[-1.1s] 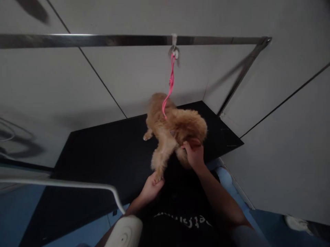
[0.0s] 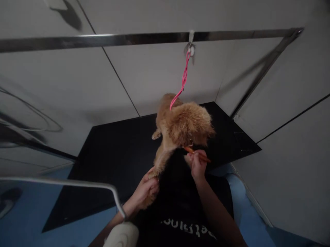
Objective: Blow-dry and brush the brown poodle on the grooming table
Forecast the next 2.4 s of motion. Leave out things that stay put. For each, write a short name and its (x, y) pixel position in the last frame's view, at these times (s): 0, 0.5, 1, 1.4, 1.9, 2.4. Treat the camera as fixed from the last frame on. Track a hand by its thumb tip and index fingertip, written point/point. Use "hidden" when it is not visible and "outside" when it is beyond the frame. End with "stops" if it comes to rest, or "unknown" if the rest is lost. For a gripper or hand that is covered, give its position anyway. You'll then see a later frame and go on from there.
slicker brush with orange-brown handle: (192, 152) (194, 144) (178, 151) (170, 156) (168, 156) (161, 165)
brown poodle: (179, 126) (176, 124) (172, 123) (169, 123) (167, 125) (165, 126)
left hand: (159, 180)/(160, 169) (156, 183)/(144, 185) unknown
right hand: (188, 150)/(187, 152) (188, 147)/(186, 150) (189, 145)/(188, 149) (187, 144)/(186, 147) (179, 141)/(180, 144) (162, 146)/(165, 147)

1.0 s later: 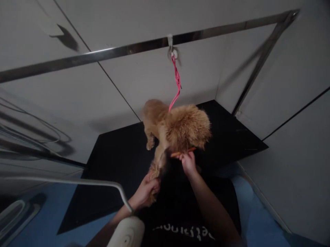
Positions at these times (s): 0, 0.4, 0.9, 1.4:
slicker brush with orange-brown handle: (175, 155) (167, 161) (166, 161) (158, 171)
right hand: (186, 148)/(186, 152) (184, 147)/(184, 150) (175, 145)/(178, 147) (158, 151)/(162, 152)

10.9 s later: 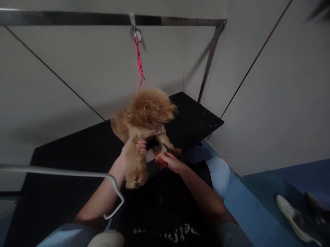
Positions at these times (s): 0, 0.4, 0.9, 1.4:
slicker brush with orange-brown handle: (156, 157) (164, 138) (179, 153) (163, 137)
right hand: (159, 155)/(157, 159) (165, 151)/(162, 151) (175, 149)/(177, 151) (174, 143)/(170, 143)

